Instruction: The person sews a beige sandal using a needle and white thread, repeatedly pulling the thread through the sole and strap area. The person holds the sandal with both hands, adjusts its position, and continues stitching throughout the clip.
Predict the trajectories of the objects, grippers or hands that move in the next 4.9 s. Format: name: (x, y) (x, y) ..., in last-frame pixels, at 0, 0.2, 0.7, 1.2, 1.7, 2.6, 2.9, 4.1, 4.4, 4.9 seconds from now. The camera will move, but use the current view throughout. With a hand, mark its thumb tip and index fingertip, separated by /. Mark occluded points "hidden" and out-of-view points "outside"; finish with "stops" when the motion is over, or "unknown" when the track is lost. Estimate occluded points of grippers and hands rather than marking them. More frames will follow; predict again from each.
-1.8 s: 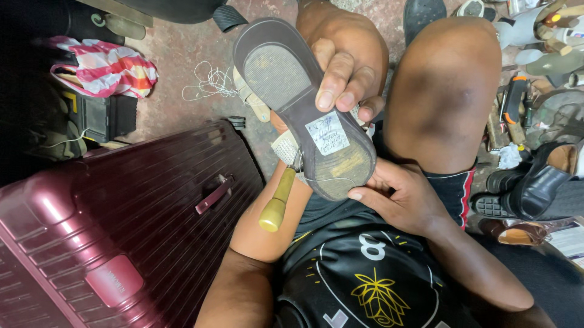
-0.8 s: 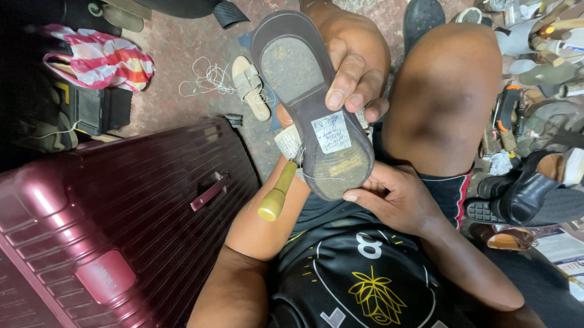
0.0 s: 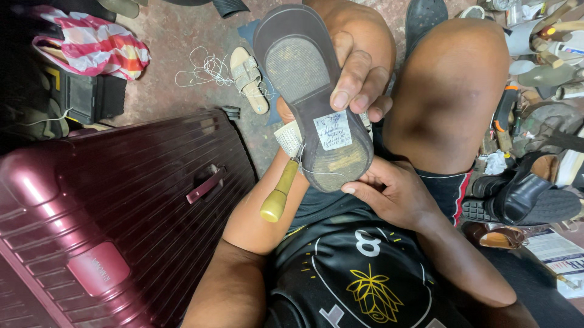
beige wedge sandal with dark sole: (315, 100) (315, 99) (313, 100) (313, 96) (312, 95) (315, 97) (315, 97) (314, 98) (340, 104) (413, 159)
stitching awl with yellow handle: (281, 187) (281, 188) (280, 188) (279, 180) (277, 178) (279, 178) (278, 178) (277, 178) (379, 186) hidden
white sewing thread: (318, 173) (317, 173) (315, 173) (315, 170) (315, 170) (315, 172) (314, 174) (313, 175) (407, 183) (336, 115)
left hand: (288, 121)/(325, 79) (287, 126)/(321, 84) (292, 121)/(326, 78) (295, 115)/(319, 79) (300, 114)/(317, 87) (307, 111)/(317, 89) (305, 113)/(317, 86) (304, 122)/(319, 85) (347, 97)/(363, 81) (383, 156)/(397, 143)
right hand: (348, 186)/(346, 175) (347, 186)/(346, 175) (346, 186)/(345, 174) (345, 187)/(342, 174) (345, 187)/(341, 172) (345, 188)/(342, 175) (345, 189)/(343, 178) (342, 191)/(343, 181) (452, 204)/(454, 201) (442, 205)/(446, 173)

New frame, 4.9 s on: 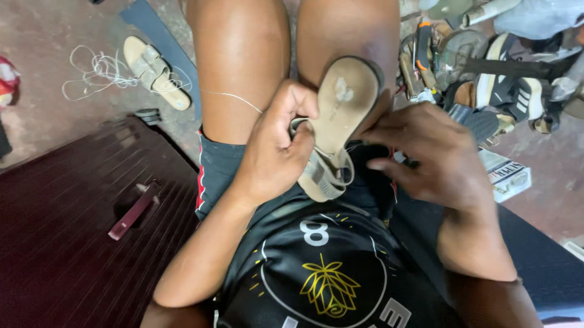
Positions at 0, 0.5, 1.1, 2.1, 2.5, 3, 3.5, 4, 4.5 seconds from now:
beige wedge sandal with dark sole: (336, 128) (344, 127) (341, 125) (316, 128) (301, 129) (298, 129) (306, 121) (303, 120) (310, 117)
stitching awl with yellow handle: hidden hidden hidden hidden hidden hidden (336, 142) (346, 158) (357, 175)
white sewing thread: (235, 97) (294, 155) (290, 155) (316, 155) (320, 152) (326, 148) (331, 143) (339, 143) (352, 147)
left hand: (305, 131)/(313, 115) (275, 160)/(263, 142) (297, 164)/(282, 145) (301, 163)/(297, 154) (295, 168)/(295, 157) (294, 171)/(296, 163) (315, 158)/(300, 143) (327, 169)/(290, 132) (326, 161)/(332, 151)
right hand: (376, 169)/(372, 135) (376, 154)/(368, 141) (373, 153)/(359, 141) (340, 156)/(339, 148) (341, 167)/(345, 161) (335, 166)/(356, 151) (325, 158)/(377, 132) (368, 140)/(414, 122) (354, 200)/(360, 151)

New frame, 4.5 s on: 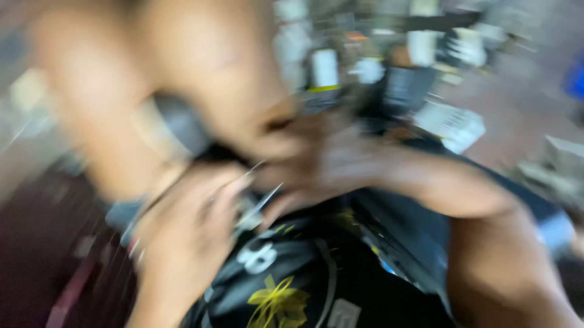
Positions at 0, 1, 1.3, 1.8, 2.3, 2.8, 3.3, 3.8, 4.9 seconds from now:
beige wedge sandal with dark sole: (196, 150) (202, 165) (209, 177) (154, 175) (160, 152) (174, 151) (163, 155) (164, 156) (156, 157)
white sewing thread: (255, 168) (287, 160) (301, 159) (214, 189) (217, 187) (153, 196) (200, 182) (223, 177) (186, 169)
left hand: (231, 191)/(231, 181) (244, 211)/(200, 146) (251, 216)/(207, 137) (222, 217)/(179, 136) (159, 204)/(118, 233) (90, 196)/(74, 197) (177, 187)/(150, 206) (180, 192)/(162, 177) outside
right hand: (273, 221)/(267, 170) (408, 51)/(411, 39) (502, 69)/(537, 57) (253, 191)/(239, 167) (209, 223)/(211, 171) (214, 223)/(219, 154) (216, 219)/(208, 159) (237, 175)/(255, 176) (269, 135)/(247, 144)

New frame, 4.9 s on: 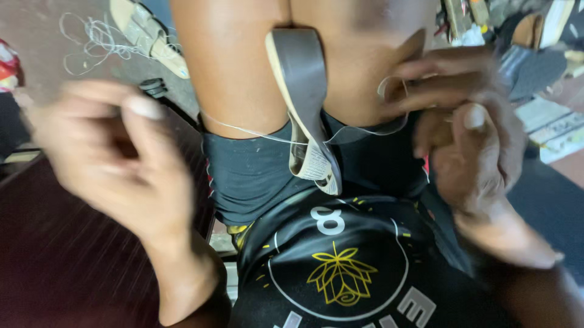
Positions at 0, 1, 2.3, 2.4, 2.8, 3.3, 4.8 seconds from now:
beige wedge sandal with dark sole: (304, 109) (305, 105) (361, 164) (363, 169) (371, 188) (371, 188) (353, 178)
white sewing thread: (342, 130) (328, 134) (208, 196) (207, 208) (237, 220) (249, 216) (322, 219)
left hand: (169, 98)/(171, 111) (307, 126)/(297, 112) (326, 228)/(302, 216) (333, 236)/(308, 225) (366, 239)/(339, 223) (372, 232)/(344, 224) (351, 216)/(320, 199)
right hand: (446, 113)/(406, 116) (368, 147)/(344, 127) (377, 165)/(376, 156) (377, 172)/(375, 160) (382, 193)/(380, 181) (389, 194)/(386, 187) (377, 192)/(375, 190)

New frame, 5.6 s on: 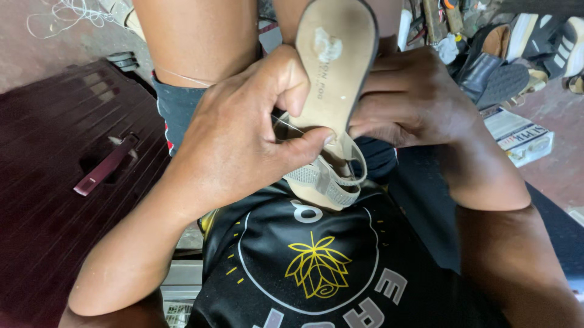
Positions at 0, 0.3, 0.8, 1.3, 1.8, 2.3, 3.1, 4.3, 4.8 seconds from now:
beige wedge sandal with dark sole: (330, 104) (327, 104) (327, 105) (327, 102) (314, 99) (311, 101) (314, 105) (297, 78) (271, 70)
white sewing thread: (288, 125) (287, 126) (285, 124) (285, 121) (279, 122) (279, 123) (276, 112) (244, 109) (251, 108)
left hand: (324, 135)/(285, 99) (320, 136)/(282, 101) (320, 135)/(284, 97) (321, 134)/(284, 95) (312, 125)/(268, 95) (311, 123)/(262, 100) (308, 118)/(268, 91) (219, 122)/(204, 113) (226, 91)/(237, 78)
right hand: (346, 140)/(355, 122) (343, 139)/(363, 110) (338, 140)/(366, 106) (345, 134)/(355, 108) (377, 117)/(348, 109) (351, 115)/(347, 114) (338, 116)/(343, 110) (337, 102)/(319, 91) (304, 100)/(292, 85)

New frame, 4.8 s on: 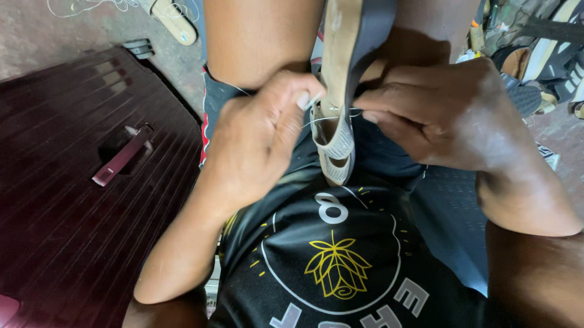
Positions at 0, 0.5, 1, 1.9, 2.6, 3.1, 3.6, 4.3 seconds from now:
beige wedge sandal with dark sole: (345, 84) (331, 76) (331, 64) (357, 31) (357, 43) (354, 30) (342, 32) (333, 62)
white sewing thread: (321, 118) (319, 105) (345, 93) (405, 82) (391, 118) (408, 75) (398, 93) (357, 102)
left hand: (300, 100)/(312, 89) (308, 107)/(307, 100) (317, 93)/(317, 89) (399, 110)/(408, 76) (352, 120)/(391, 49) (382, 136)/(394, 7) (369, 135)/(380, 28) (313, 98)/(271, 115)
right hand: (369, 114)/(362, 100) (362, 113)/(353, 98) (350, 107)/(404, 88) (423, 119)/(470, 106) (418, 143)/(418, 128) (482, 43)/(503, 37) (534, 34)/(562, 9) (322, 143)/(355, 85)

